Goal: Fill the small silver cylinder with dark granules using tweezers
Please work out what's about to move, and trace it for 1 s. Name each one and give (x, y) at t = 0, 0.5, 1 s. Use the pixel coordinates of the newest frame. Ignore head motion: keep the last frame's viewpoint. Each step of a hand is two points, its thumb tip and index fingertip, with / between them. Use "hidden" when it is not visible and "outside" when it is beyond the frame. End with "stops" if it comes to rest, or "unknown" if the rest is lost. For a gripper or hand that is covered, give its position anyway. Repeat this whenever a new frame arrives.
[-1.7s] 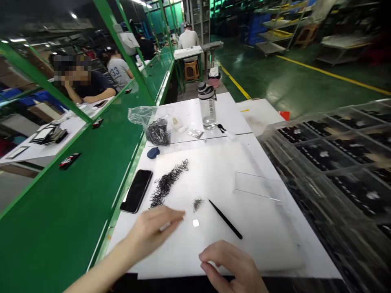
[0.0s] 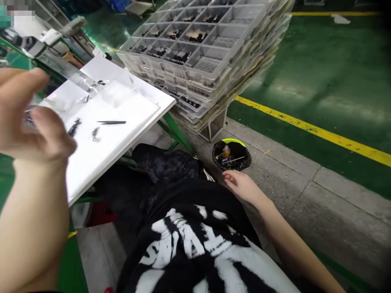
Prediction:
right hand: (222, 178)/(222, 175) (145, 196)/(148, 200) (143, 175)/(142, 193)

